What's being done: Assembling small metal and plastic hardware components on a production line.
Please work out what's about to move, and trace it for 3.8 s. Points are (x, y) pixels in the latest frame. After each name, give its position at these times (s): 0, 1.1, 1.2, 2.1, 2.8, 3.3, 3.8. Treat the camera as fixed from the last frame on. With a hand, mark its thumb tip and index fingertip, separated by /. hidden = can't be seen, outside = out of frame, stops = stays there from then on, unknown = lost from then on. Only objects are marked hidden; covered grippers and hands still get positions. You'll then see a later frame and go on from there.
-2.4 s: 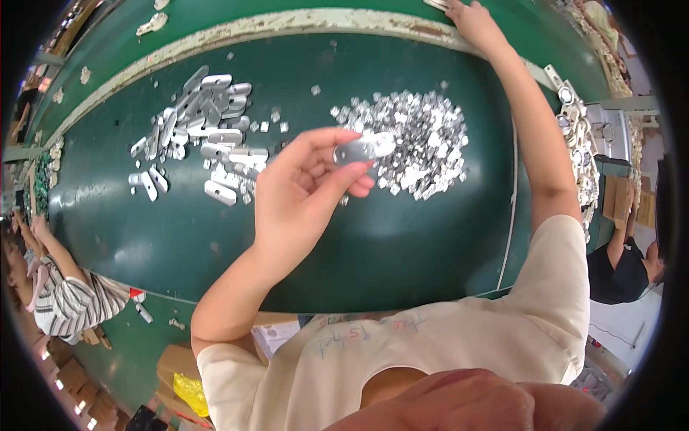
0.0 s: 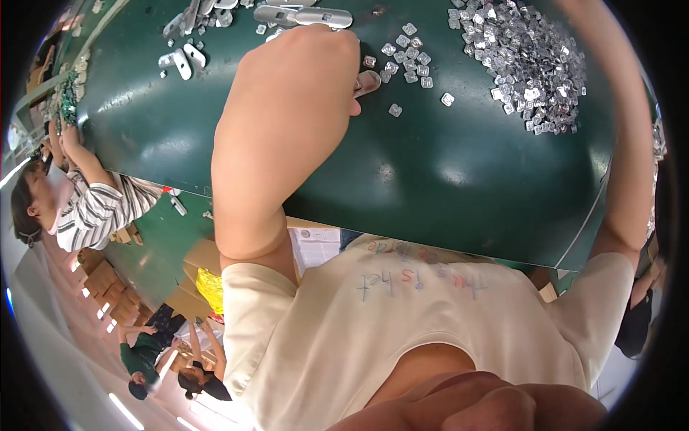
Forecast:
silver oval cover plate: (365, 83) hidden hidden (512, 73) (501, 70) (491, 86) (498, 87)
small square silver button: hidden hidden hidden (521, 74) (517, 73) (497, 88) (561, 112)
left hand: (327, 96)/(314, 75) (441, 16)/(455, 10) (441, 18)/(457, 10) (495, 92)/(503, 48) (483, 87)/(490, 44) (482, 101)/(494, 62) (502, 111)/(512, 67)

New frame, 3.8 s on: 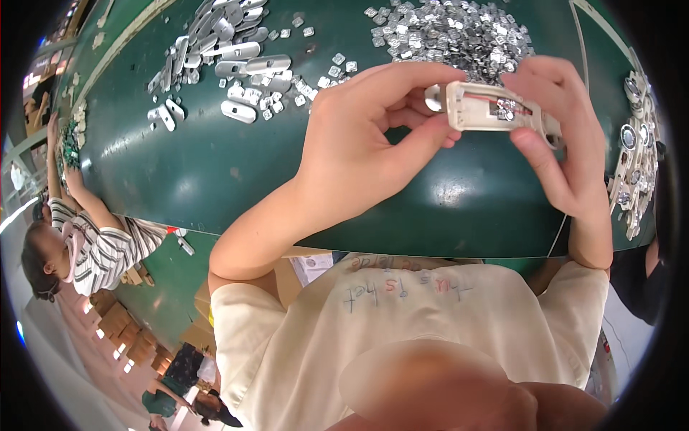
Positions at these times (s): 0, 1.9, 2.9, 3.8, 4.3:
silver oval cover plate: hidden (309, 57) (409, 57) (416, 80) (459, 96)
small square silver button: hidden hidden (436, 57) (423, 81) (464, 97)
cream plastic housing: hidden hidden hidden (635, 95) (599, 59)
left hand: (441, 121)/(448, 74) (287, 59)/(288, 39) (405, 75)/(409, 44) (407, 95)/(402, 58) (440, 113)/(439, 71)

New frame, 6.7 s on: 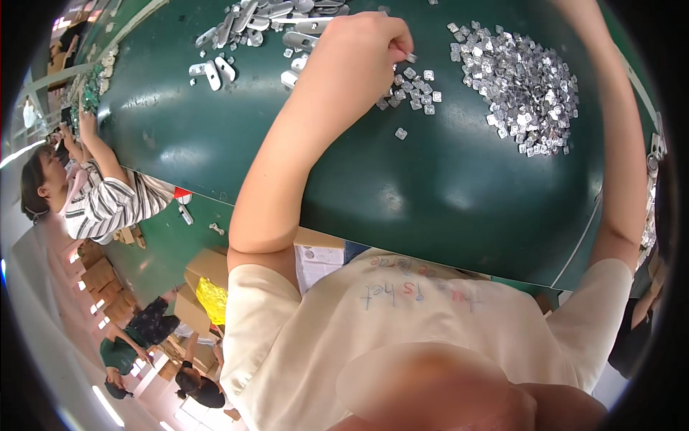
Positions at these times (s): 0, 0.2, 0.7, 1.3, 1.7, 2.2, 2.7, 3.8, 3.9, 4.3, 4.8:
silver oval cover plate: hidden (317, 25) (347, 102) (499, 68) (526, 96) (535, 122) (548, 140) (530, 122) (536, 127) (567, 152) (570, 158)
small square silver button: hidden hidden (445, 98) (552, 121) (587, 143) (569, 141) (551, 140) (538, 126) (545, 131) (585, 157) (584, 163)
cream plastic housing: hidden hidden hidden hidden hidden hidden hidden (643, 166) (643, 170) (594, 168) (588, 169)
left hand: (389, 47)/(396, 37) (298, 26)/(304, 13) (333, 103)/(330, 86) (484, 63)/(474, 35) (526, 87)/(533, 79) (516, 127)/(526, 97) (528, 141)/(537, 113) (519, 139)/(527, 97) (525, 144)/(534, 101) (552, 165)/(558, 117) (556, 179)/(571, 130)
right hand: outside (420, 52)/(412, 45) (454, 96)/(454, 87) (561, 130)/(560, 111) (587, 159)/(594, 120) (579, 155)/(585, 137) (555, 148)/(565, 126) unknown

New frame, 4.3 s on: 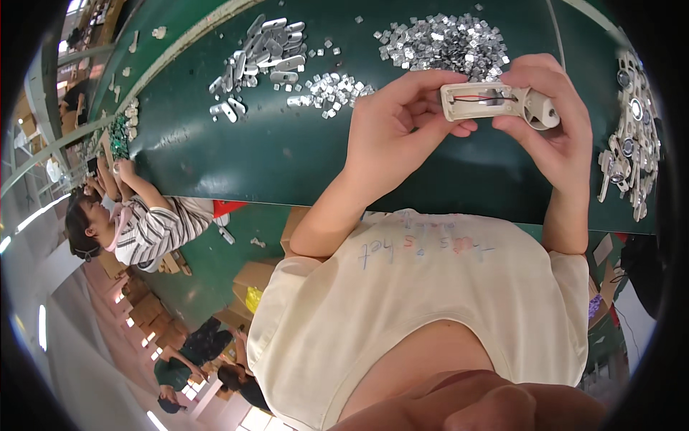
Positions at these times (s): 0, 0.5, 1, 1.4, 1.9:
cream plastic housing: (500, 103) (498, 107) (488, 111) (481, 114) outside
left hand: (461, 114)/(458, 77) (467, 123)/(470, 83) (459, 104)/(456, 77) (441, 96)/(438, 86) unknown
right hand: (499, 121)/(510, 81) (502, 128)/(509, 91) (494, 130)/(500, 91) (485, 114)/(494, 97) outside

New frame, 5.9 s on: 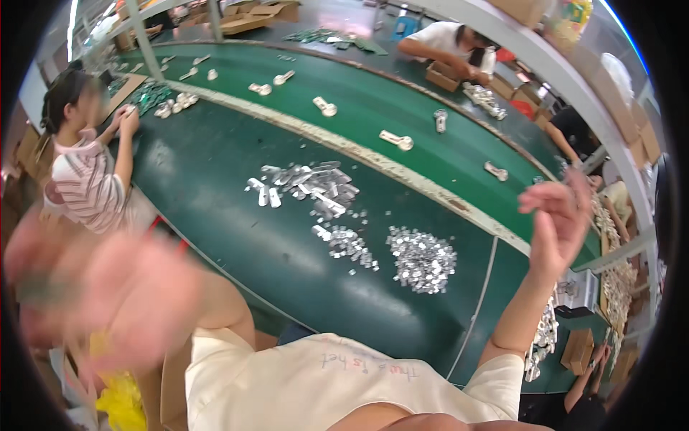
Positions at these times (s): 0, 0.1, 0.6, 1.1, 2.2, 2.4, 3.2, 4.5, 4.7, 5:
silver oval cover plate: hidden hidden hidden (347, 227) (411, 247) (410, 246) (402, 239) (415, 253) (415, 249) (409, 253)
small square silver button: hidden hidden hidden hidden (436, 253) (424, 253) (404, 238) (423, 254) (423, 249) hidden
cream plastic housing: (496, 170) (496, 170) (496, 170) (496, 170) (496, 170) (496, 170) (496, 170) (431, 237) (430, 232) (422, 237)
left hand: (90, 375)/(37, 307) (272, 171)/(269, 146) (327, 216)/(336, 211) (340, 225)/(345, 220) (407, 252)/(410, 240) (403, 250)/(406, 239) (397, 246)/(401, 231) (401, 259)/(411, 240) (404, 256)/(412, 237) (400, 254)/(404, 240)
right hand: (537, 214)/(571, 165) (456, 207)/(456, 182) (363, 230)/(362, 225) (400, 252)/(398, 248) (437, 259)/(438, 248) (425, 262)/(429, 250) (432, 212)/(427, 205) (427, 268)/(430, 242) (428, 266)/(429, 240) (415, 271)/(424, 246)

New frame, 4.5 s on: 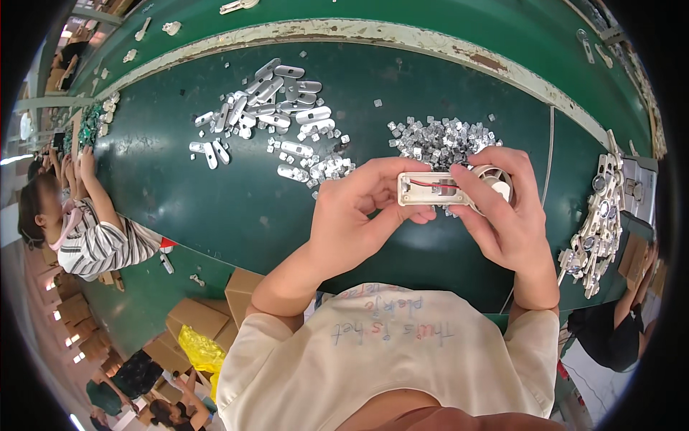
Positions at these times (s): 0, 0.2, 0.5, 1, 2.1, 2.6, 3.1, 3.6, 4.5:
cream plastic housing: (454, 189) (448, 177) (432, 199) (420, 183) (444, 10) (444, 10) (444, 10) (444, 10) hidden
silver oval cover plate: hidden hidden hidden hidden (308, 82) (365, 116) (421, 190) (444, 185) (446, 189)
small square silver button: hidden hidden hidden hidden hidden (433, 149) (455, 215) (463, 232) (449, 189)
left hand: (411, 201)/(422, 164) (414, 197)/(421, 160) (409, 187)/(410, 160) (402, 163)/(400, 152) (318, 114)/(314, 105) (349, 111)/(375, 112) (419, 194)/(420, 184) (428, 196)/(441, 175) (425, 188)/(444, 168)
right hand: (459, 209)/(457, 172) (460, 204)/(454, 168) (439, 212)/(448, 170) (439, 173)/(449, 158) (362, 124)/(361, 112) (443, 157)/(434, 144) (463, 223)/(455, 197) (462, 242)/(467, 220) (469, 193)/(464, 176)

